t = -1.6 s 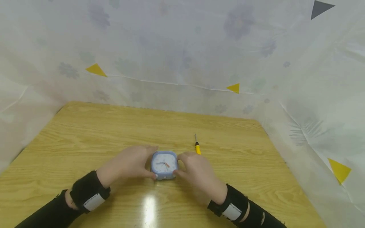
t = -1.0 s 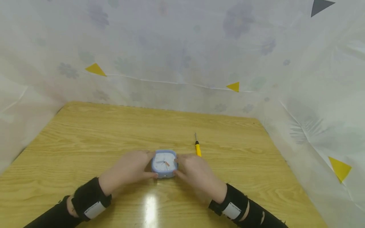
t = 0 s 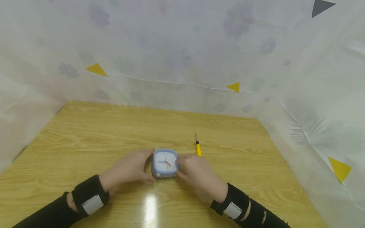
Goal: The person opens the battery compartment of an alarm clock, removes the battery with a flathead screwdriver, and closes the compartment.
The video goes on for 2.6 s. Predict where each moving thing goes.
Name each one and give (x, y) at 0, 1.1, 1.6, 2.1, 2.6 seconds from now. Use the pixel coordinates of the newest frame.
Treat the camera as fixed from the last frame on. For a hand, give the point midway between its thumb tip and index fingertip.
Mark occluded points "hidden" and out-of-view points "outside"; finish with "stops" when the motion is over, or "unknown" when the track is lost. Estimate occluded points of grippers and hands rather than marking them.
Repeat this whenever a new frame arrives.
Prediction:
left hand: (157, 165) (161, 160) (164, 161) stops
right hand: (177, 170) (177, 171) (172, 173) (174, 173) (177, 160)

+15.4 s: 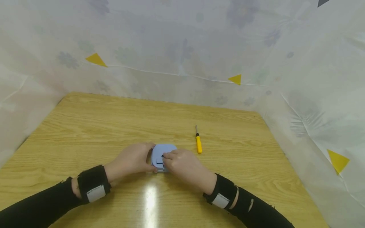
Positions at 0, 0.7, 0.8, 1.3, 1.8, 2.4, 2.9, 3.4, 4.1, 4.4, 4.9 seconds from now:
small light blue battery cover: (163, 163) (164, 159) (164, 159) (174, 151) (189, 147) (206, 145) (213, 146) (217, 151) (219, 157) stops
right hand: (168, 163) (167, 162) (168, 162) (180, 152) (192, 150) (208, 147) (216, 147) (222, 154) (227, 160) stops

